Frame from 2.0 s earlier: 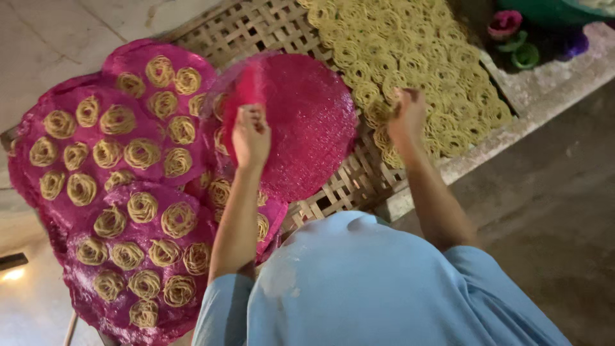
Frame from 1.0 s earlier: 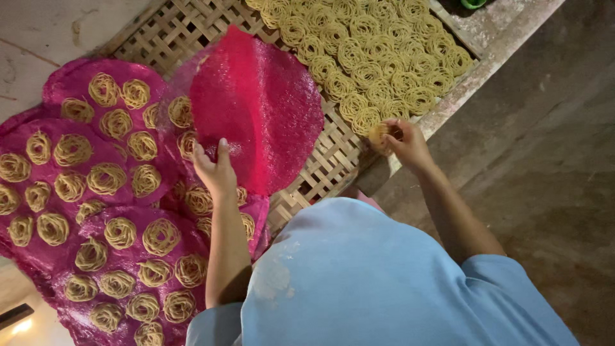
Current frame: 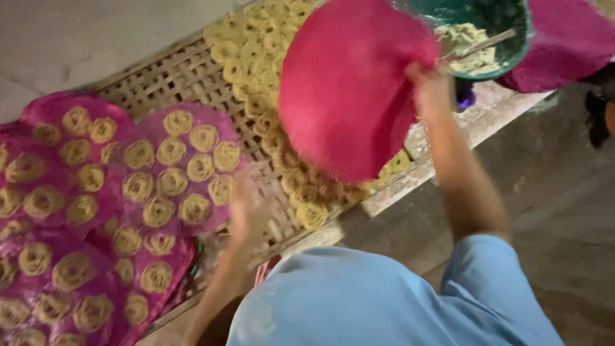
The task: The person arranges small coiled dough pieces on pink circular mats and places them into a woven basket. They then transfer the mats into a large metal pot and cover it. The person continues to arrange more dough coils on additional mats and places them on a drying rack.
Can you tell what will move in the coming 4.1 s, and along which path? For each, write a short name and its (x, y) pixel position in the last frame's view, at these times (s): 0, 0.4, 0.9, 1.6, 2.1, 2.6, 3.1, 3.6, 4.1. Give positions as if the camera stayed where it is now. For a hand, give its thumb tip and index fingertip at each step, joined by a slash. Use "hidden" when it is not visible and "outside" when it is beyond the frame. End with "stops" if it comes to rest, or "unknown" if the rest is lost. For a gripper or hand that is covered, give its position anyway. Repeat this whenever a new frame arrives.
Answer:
bright pink round mat: (354, 88) outside hidden hidden hidden hidden hidden hidden hidden
yellow dough coil: (227, 156) (227, 156) (227, 156) (235, 155) (203, 71) (190, 45) (197, 46) stops
yellow dough coil: (178, 122) (178, 122) (178, 122) (178, 122) (178, 122) (165, 128) (195, 121) (206, 66) (203, 62)
yellow dough coil: (139, 154) (139, 154) (139, 154) (139, 154) (139, 154) (139, 154) (139, 154) (139, 154) (158, 131)
left hand: (270, 189)/(258, 169) (195, 214)/(182, 203) (168, 219)/(140, 214) (131, 197)/(114, 191) (69, 169)/(55, 167) (165, 130)/(152, 115) (187, 119)/(191, 119) (115, 156)/(96, 151) (153, 128)/(148, 124)
right hand: (406, 67)/(411, 55) outside (408, 7)/(397, 5) (241, 161)/(239, 155) (202, 61)/(204, 61) (203, 35)/(191, 20) (202, 111)/(202, 117) (209, 60)/(209, 49) (164, 106)/(167, 112)

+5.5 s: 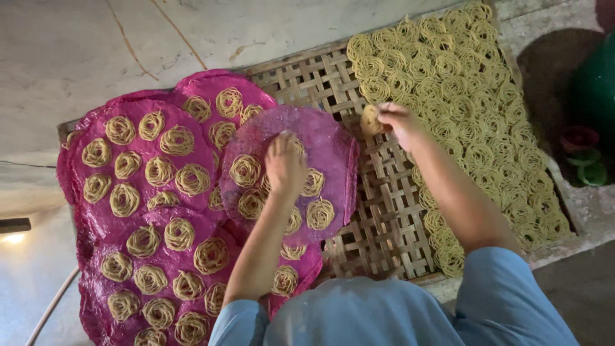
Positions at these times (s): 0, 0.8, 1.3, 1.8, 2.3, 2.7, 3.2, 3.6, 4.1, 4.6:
yellow dough coil: (371, 119) (379, 111) stops
yellow dough coil: (296, 149) (292, 150) (350, 157) (387, 126) (391, 130) stops
yellow dough coil: (310, 182) (310, 182) (310, 182) (310, 181) (356, 196) (400, 158) (395, 149) stops
yellow dough coil: (320, 213) (320, 213) (320, 213) (320, 213) (320, 213) (320, 213) (322, 215) (365, 234) (394, 184) (401, 174)
left hand: (304, 155)/(296, 138) (289, 147)/(279, 135) (352, 169)/(338, 160) (307, 180)/(301, 163) (357, 199)/(352, 189) (315, 208)/(313, 185) (316, 211)/(318, 191) (370, 240)/(363, 224) (281, 183)/(275, 159) (281, 168)/(266, 149)
right hand: (377, 115)/(373, 111) (387, 108)/(385, 95) (354, 153)/(353, 161) (390, 127)/(392, 107) (357, 178)/(348, 180) (397, 153)/(400, 137) (396, 148)/(402, 130) (373, 212)/(359, 220) (398, 173)/(399, 161) (392, 172)/(396, 155)

